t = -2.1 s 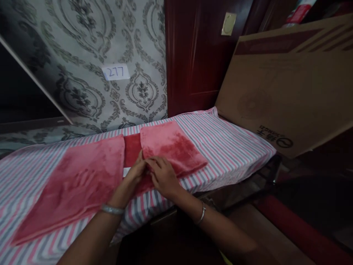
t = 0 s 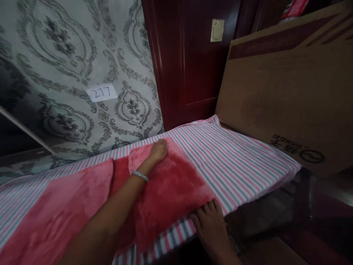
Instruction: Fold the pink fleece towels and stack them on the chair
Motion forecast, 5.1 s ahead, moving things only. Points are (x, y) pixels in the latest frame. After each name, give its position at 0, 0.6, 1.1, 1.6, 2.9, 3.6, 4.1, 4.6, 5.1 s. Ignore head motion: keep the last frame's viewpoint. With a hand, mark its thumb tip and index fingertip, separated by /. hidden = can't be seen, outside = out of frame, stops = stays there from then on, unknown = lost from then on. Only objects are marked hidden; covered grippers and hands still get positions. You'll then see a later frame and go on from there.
pink fleece towel: (119, 206) (119, 199) (117, 203) (119, 207) (121, 205) (121, 199) (122, 200) (118, 205) (115, 211)
left hand: (167, 147)/(168, 143) (175, 151)/(171, 142) (177, 151)/(173, 144) (154, 149)/(154, 144) (149, 159)/(144, 152) (164, 190)/(157, 173) (158, 213)/(157, 196) (148, 224)/(147, 206) (144, 215)/(149, 202)
right hand: (194, 211)/(191, 213) (176, 180)/(175, 158) (174, 185)/(178, 167) (176, 175)/(176, 165) (163, 152)/(164, 146) (168, 175)/(167, 162) (169, 174)/(168, 162) (185, 200)/(180, 190) (184, 205)/(178, 190)

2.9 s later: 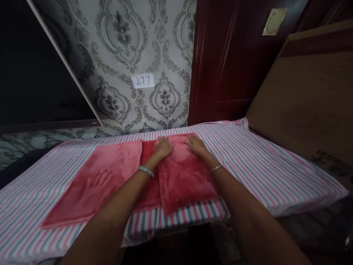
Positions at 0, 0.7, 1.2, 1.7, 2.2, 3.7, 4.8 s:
left hand: (173, 144)/(168, 138) (184, 173)/(178, 158) (177, 189)/(177, 176) (169, 194)/(168, 181) (169, 185)/(173, 177) (171, 195)/(175, 189) (167, 194)/(173, 186)
right hand: (186, 141)/(186, 136) (188, 162)/(188, 151) (189, 161)/(189, 151) (203, 185)/(198, 177) (202, 189)/(197, 175) (217, 190)/(213, 185) (223, 183)/(217, 180)

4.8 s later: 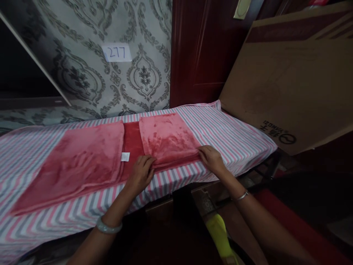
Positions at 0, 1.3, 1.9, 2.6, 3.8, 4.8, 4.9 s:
left hand: (152, 167)/(156, 160) (154, 168)/(156, 161) (149, 154)/(155, 150) (169, 162)/(165, 147) (100, 173)/(96, 160) (47, 183)/(46, 174) (39, 185)/(39, 181)
right hand: (199, 151)/(195, 151) (190, 154)/(182, 150) (190, 144)/(185, 140) (173, 139)/(173, 131) (139, 154)/(140, 144) (114, 170)/(115, 156) (116, 168)/(115, 155)

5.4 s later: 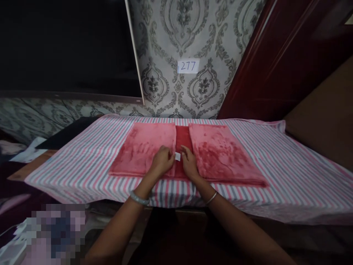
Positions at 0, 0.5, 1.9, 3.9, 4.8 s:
pink fleece towel: (183, 151) (184, 151) (184, 153) (210, 141) (216, 148)
left hand: (173, 156)/(172, 158) (168, 155)/(166, 157) (160, 153)/(162, 152) (228, 146)/(237, 136) (194, 150)/(186, 143)
right hand: (183, 153)/(180, 144) (182, 154)/(179, 146) (166, 165)/(160, 163) (245, 125)/(222, 125) (241, 147)/(238, 140)

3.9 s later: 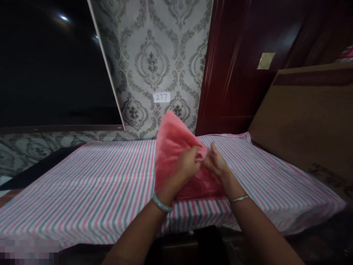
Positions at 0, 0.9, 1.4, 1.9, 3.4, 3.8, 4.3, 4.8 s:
pink fleece towel: (182, 160) (193, 165) (194, 166) (163, 179) (164, 179) (164, 177) (164, 183) (164, 183)
left hand: (195, 163)/(200, 154) (171, 170)/(165, 164) (178, 177)/(166, 165) (127, 170)/(123, 167) (138, 172)/(136, 165) (145, 156)/(141, 145) (151, 159)/(146, 154) (151, 158)/(146, 154)
right hand: (207, 143)/(192, 145) (214, 162)/(213, 155) (217, 166)/(216, 160) (182, 202)/(182, 180) unknown

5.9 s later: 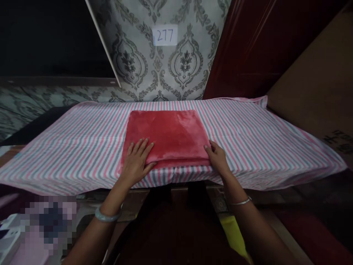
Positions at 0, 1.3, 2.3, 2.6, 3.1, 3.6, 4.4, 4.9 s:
left hand: (156, 161)/(154, 143) (167, 165)/(171, 150) (153, 109)/(151, 105) (152, 120)/(148, 116) (152, 120)/(147, 116) (156, 121)/(151, 114) (172, 156)/(171, 142) (161, 155)/(163, 143)

